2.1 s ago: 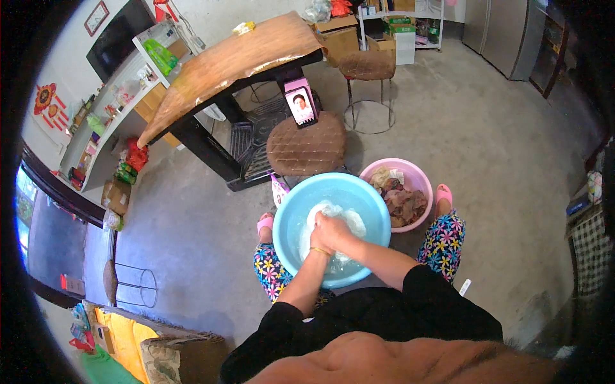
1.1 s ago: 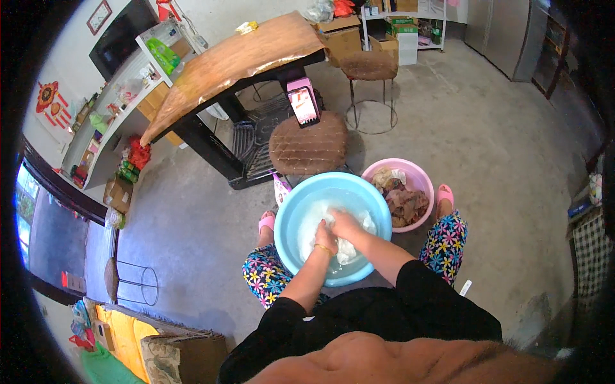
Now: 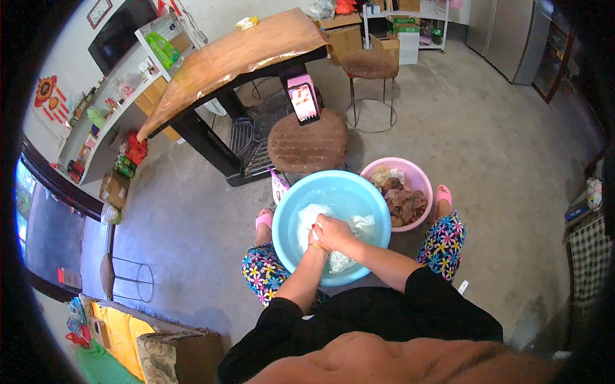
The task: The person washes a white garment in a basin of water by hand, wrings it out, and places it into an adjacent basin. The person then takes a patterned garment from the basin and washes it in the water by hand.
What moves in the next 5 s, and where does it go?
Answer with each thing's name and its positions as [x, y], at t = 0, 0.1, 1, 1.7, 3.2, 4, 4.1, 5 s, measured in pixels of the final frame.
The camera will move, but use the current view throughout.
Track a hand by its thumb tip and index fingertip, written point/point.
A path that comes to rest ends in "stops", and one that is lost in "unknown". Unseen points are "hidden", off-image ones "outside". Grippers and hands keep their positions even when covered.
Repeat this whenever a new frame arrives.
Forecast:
white garment: [330, 235] [334, 234] [327, 233] [336, 228] [340, 234] [342, 242] stops
left hand: [331, 227]/[332, 221] [324, 223]/[326, 217] [312, 217]/[331, 212] [320, 218]/[332, 215] [318, 216]/[333, 212] [322, 217]/[330, 210] [324, 216]/[332, 210] [317, 214]/[331, 209]
right hand: [318, 224]/[323, 221] [321, 221]/[326, 218] [330, 223]/[326, 211] [322, 234]/[326, 235] [334, 226]/[328, 214] [325, 217]/[329, 219] [320, 225]/[324, 225] [335, 222]/[330, 211]

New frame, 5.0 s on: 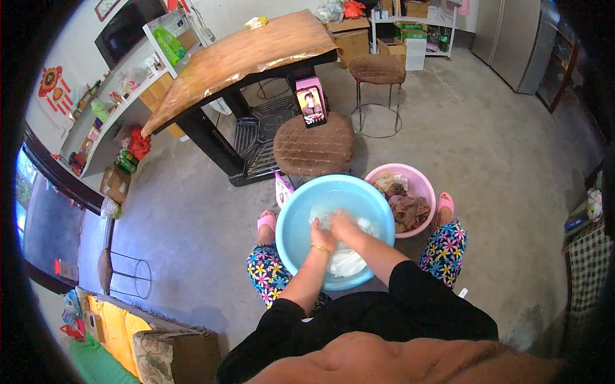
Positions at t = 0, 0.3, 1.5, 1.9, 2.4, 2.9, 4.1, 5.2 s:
left hand: [316, 219]/[330, 214] [313, 220]/[322, 219] [308, 222]/[318, 216] [316, 221]/[326, 219] [322, 224]/[332, 220] [323, 223]/[332, 218] [321, 224]/[330, 217] [330, 218]/[340, 219]
right hand: [334, 227]/[329, 215] [321, 243]/[318, 228] [333, 216]/[334, 211] [327, 224]/[327, 222] [327, 219]/[325, 217] [334, 212]/[333, 210] [323, 219]/[324, 215] [339, 233]/[335, 227]

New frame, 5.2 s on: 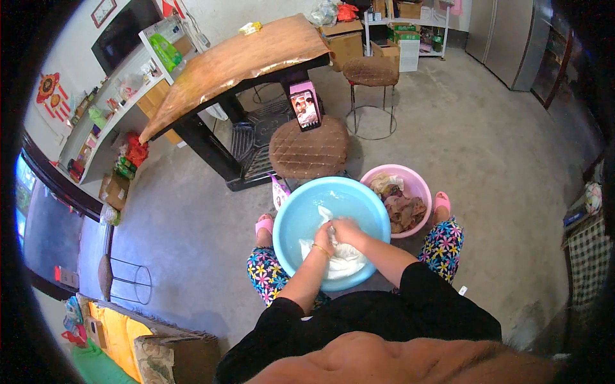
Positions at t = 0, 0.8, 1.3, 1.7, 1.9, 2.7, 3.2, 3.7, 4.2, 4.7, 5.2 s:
white garment: [337, 251] [335, 223] [331, 242] [333, 215] [329, 216] [321, 220] [331, 224] [322, 226] [326, 228] [343, 232] [353, 232]
left hand: [327, 219]/[337, 220] [322, 189]/[321, 180] [316, 211]/[315, 207] [312, 178]/[323, 172] [285, 195]/[295, 186] [312, 217]/[330, 207] [322, 217]/[330, 208] [323, 220]/[330, 213] [323, 218]/[332, 213] [332, 219]/[346, 215] [348, 228]/[358, 227]
right hand: [336, 234]/[332, 228] [337, 194]/[337, 193] [332, 232]/[333, 217] [326, 213]/[333, 194] [331, 186]/[328, 185] [324, 248]/[317, 247] [350, 233]/[348, 218] [345, 240]/[336, 216] [335, 247]/[336, 233] [346, 216]/[327, 224] [339, 210]/[337, 215]

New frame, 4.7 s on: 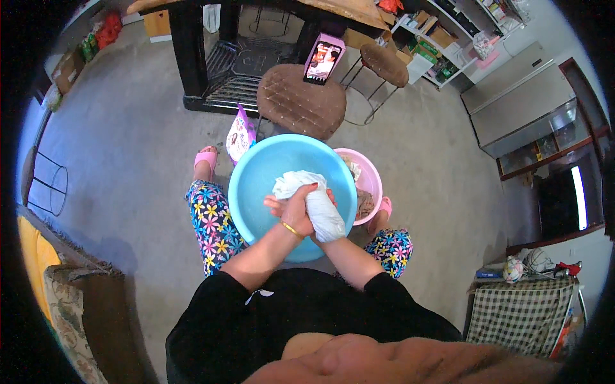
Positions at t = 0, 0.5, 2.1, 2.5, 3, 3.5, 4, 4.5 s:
left hand: [313, 185]/[326, 186] [322, 199]/[331, 202] [303, 186]/[319, 186] [324, 203]/[324, 195] [309, 190]/[323, 191] [302, 185]/[319, 185] [306, 187]/[317, 179] [309, 195]/[310, 186]
right hand: [322, 186]/[300, 186] [312, 176]/[307, 180] [343, 153]/[327, 151] [308, 169]/[308, 169] [323, 144]/[311, 152] [355, 154]/[334, 141] [333, 156]/[323, 156] [300, 167]/[302, 165]

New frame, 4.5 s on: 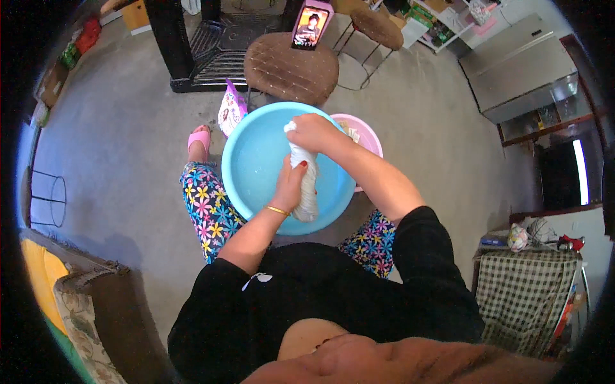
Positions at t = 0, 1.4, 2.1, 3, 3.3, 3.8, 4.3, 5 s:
white garment: [304, 171] [355, 166] stops
purple and maroon patterned garment: hidden [341, 150] [336, 151] [328, 155] [343, 146] [378, 111] [408, 78] [290, 158]
left hand: [304, 165]/[304, 156] [275, 184]/[267, 164] [263, 192]/[263, 165] [270, 198]/[265, 167] [272, 197]/[267, 169] [271, 187]/[267, 162] [277, 182]/[273, 158] [268, 165]/[261, 150]
right hand: [292, 136]/[295, 134] [336, 185]/[341, 179] [336, 143]/[347, 139] [341, 151]/[342, 149] [352, 140]/[353, 136] [404, 106]/[399, 100] [467, 72]/[454, 55] [309, 156]/[315, 131]

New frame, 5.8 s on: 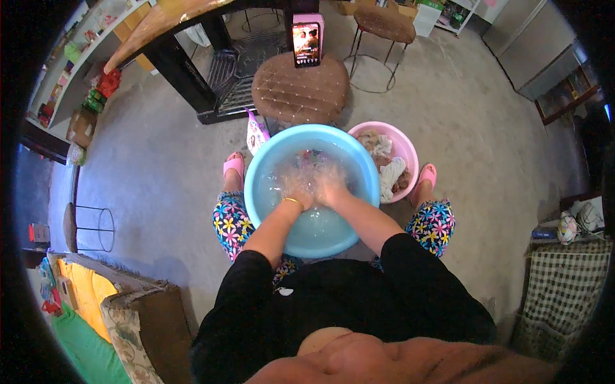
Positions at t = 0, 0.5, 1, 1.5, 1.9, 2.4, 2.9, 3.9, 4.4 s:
purple and maroon patterned garment: [309, 173] [309, 170] [310, 183] [304, 195] [312, 185] [298, 174] [298, 183] [311, 177] [308, 185]
left hand: [317, 192]/[309, 169] [315, 184]/[306, 174] [296, 175]/[312, 173] [302, 178]/[315, 174] [298, 182]/[293, 173] [310, 185]/[314, 183] [288, 179]/[301, 180] [314, 191]/[320, 181] [297, 176]/[309, 174]
right hand: [315, 184]/[316, 172] [320, 173]/[318, 168] [302, 184]/[303, 177] [303, 176]/[305, 177] [330, 180]/[334, 165] [315, 183]/[318, 167] [284, 208]/[285, 200] [303, 178]/[300, 168] [305, 187]/[305, 182]

